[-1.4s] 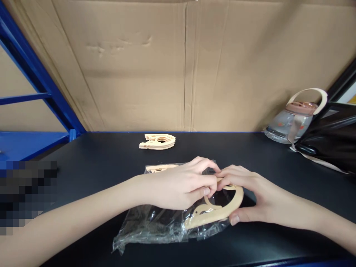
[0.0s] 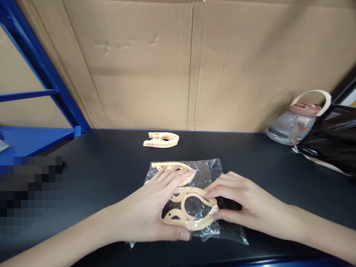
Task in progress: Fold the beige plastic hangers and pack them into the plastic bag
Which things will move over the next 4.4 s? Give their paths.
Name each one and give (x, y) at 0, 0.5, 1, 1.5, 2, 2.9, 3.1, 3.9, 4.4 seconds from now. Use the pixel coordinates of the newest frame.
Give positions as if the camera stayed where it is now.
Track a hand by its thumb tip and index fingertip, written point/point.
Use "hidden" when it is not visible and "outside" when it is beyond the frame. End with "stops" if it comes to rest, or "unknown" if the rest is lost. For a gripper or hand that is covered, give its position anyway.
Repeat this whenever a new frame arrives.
clear plastic bag: (188, 200) (187, 195) (186, 195) (179, 193) (176, 195) stops
beige folding hanger: (172, 171) (170, 170) (170, 169) (167, 168) (164, 170) (164, 170) (164, 170) hidden hidden
beige folding hanger: (190, 208) (184, 204) (171, 204) (164, 204) (168, 212) stops
beige folding hanger: (162, 137) (162, 137) (162, 137) (162, 137) (163, 137) (222, 164) (230, 167) (192, 174) (179, 171)
left hand: (190, 243)/(194, 174) (187, 231)/(190, 172) (187, 231)/(191, 175) (173, 203)/(182, 167) (161, 148)/(162, 132) (218, 181)/(220, 149) (206, 170)/(209, 164) (195, 165)/(203, 167) (169, 163)/(179, 160)
right hand: (213, 217)/(203, 203) (229, 218)/(209, 214) (221, 224)/(212, 232) (227, 200)/(224, 204) (221, 172)/(217, 175) (228, 181)/(221, 154) (235, 181)/(229, 160) (201, 186)/(205, 171) (190, 186)/(189, 153)

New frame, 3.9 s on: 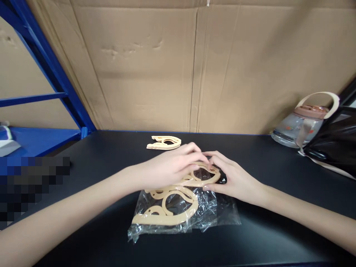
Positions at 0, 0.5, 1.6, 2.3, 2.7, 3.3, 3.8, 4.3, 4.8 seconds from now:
beige folding hanger: (196, 175) (182, 172) (178, 177) (173, 180) (173, 180) (174, 179) (174, 178) (176, 174) (175, 170)
left hand: (199, 167)/(207, 169) (173, 164)/(183, 161) (175, 167)/(184, 162) (173, 161)/(182, 159) (163, 165)/(169, 167) (167, 196)/(176, 165) (170, 188)/(176, 164) (169, 192)/(176, 162) (170, 181)/(178, 161)
right hand: (205, 187)/(208, 173) (193, 187)/(193, 155) (195, 184)/(194, 169) (190, 189)/(188, 170) (189, 188)/(190, 174) (189, 187)/(195, 176) (193, 183)/(193, 169) (198, 139)/(198, 139) (161, 151)/(158, 132)

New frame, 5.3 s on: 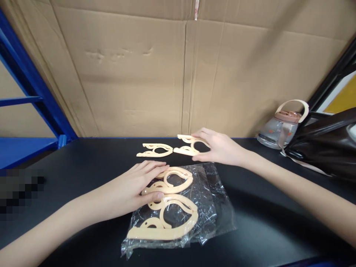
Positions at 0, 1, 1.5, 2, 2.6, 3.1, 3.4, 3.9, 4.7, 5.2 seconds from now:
clear plastic bag: (179, 206) (185, 212) (183, 219) (183, 218) (183, 213) (185, 212) (186, 210) (188, 208) (180, 203) (181, 203)
beige folding hanger: (170, 180) (162, 180) stops
beige folding hanger: (192, 145) (231, 204) (213, 214) (207, 213) (203, 217) (194, 223) (190, 219) (175, 220) (166, 217) (168, 217)
left hand: (162, 195)/(170, 169) (218, 192)/(214, 200) (219, 203)/(215, 210) (217, 210)/(213, 212) (217, 207)/(215, 211) (217, 201)/(216, 206) (198, 225)/(207, 183) (161, 247)/(174, 190) (162, 253)/(174, 194) (176, 253)/(188, 202)
right hand: (193, 158)/(191, 139) (241, 227)/(217, 198) (229, 224)/(207, 203) (230, 222)/(215, 200) (224, 216)/(238, 206) (220, 211)/(236, 208) (218, 211)/(234, 207) (219, 217)/(235, 216) (238, 227)/(226, 225) (242, 253)/(220, 244)

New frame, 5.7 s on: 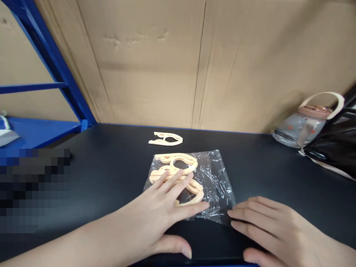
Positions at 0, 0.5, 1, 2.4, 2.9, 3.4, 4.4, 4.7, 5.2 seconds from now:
clear plastic bag: (190, 185) (185, 189) (184, 187) (190, 187) (191, 191) (192, 192) (191, 189) (198, 182) (200, 182)
beige folding hanger: (179, 191) (174, 203) (174, 203) (174, 203) (174, 203) (174, 203) (212, 199) (220, 191) (221, 185)
beige folding hanger: (166, 139) (166, 139) (180, 139) (192, 174) (186, 179) (180, 178) (184, 192) (196, 187) (198, 184)
left hand: (193, 260)/(211, 205) (217, 188)/(220, 188) (217, 187)/(217, 189) (199, 163)/(202, 159) (167, 212)/(193, 162) (177, 200)/(194, 159) (175, 147)/(169, 146) (180, 154)/(179, 153) (177, 154)/(178, 153)
right hand: (248, 247)/(233, 230) (178, 141)/(176, 134) (184, 145)/(184, 132) (213, 182)/(223, 172) (211, 183)/(222, 176) (212, 181)/(208, 162) (219, 168)/(218, 145) (219, 158)/(217, 148) (221, 158)/(221, 159)

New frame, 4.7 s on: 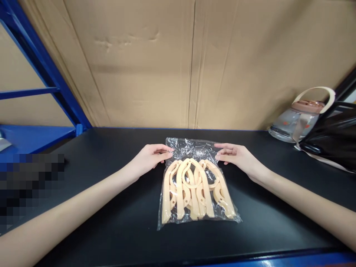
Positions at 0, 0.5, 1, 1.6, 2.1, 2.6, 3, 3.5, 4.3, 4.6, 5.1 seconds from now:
clear plastic bag: (195, 182) (196, 182) (198, 186) (199, 187) (198, 189) (198, 190) (198, 190) (199, 190) (198, 152) (195, 146) (193, 139)
beige folding hanger: (192, 187) (193, 183) (196, 185) (196, 184) (196, 187) (195, 187) (196, 187) (197, 188) (196, 147) (195, 143) (193, 137)
left hand: (175, 154)/(174, 153) (172, 155)/(173, 154) (168, 155)/(174, 148) (174, 167)/(179, 170) (182, 180)/(192, 172) (180, 173)/(170, 182) (182, 175)/(179, 178) (183, 179)/(190, 167) (177, 165)/(183, 158) (184, 174)/(191, 161) (189, 186)/(189, 158)
right hand: (214, 156)/(212, 147) (216, 156)/(217, 157) (222, 158)/(211, 158) (217, 166)/(213, 166) (220, 171)/(205, 171) (220, 169)/(209, 169) (214, 177)/(205, 169) (215, 178)/(212, 172) (216, 172)/(208, 162) (211, 170)/(203, 155) (208, 184)/(200, 155)

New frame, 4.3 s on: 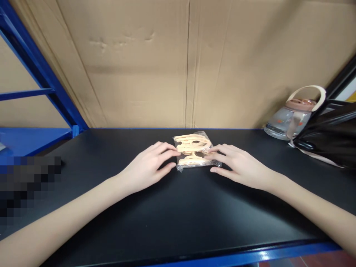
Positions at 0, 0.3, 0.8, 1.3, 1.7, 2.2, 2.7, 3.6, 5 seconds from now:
clear plastic bag: (195, 151) (192, 145) (190, 138) (190, 138) (190, 138) (190, 138) (190, 138) (190, 142) (191, 158)
beige folding hanger: (193, 145) (192, 142) (190, 136) (190, 136) (190, 136) (190, 136) (190, 136) (189, 140) (187, 155)
left hand: (174, 164)/(181, 157) (182, 172)/(189, 159) (187, 184)/(187, 157) (184, 187)/(186, 163) (183, 187)/(187, 163) (183, 188)/(187, 163) (183, 187)/(187, 165) (188, 155)/(186, 139) (194, 183)/(186, 168)
right hand: (213, 169)/(205, 160) (209, 168)/(200, 153) (205, 181)/(197, 154) (208, 193)/(196, 166) (207, 193)/(196, 166) unknown

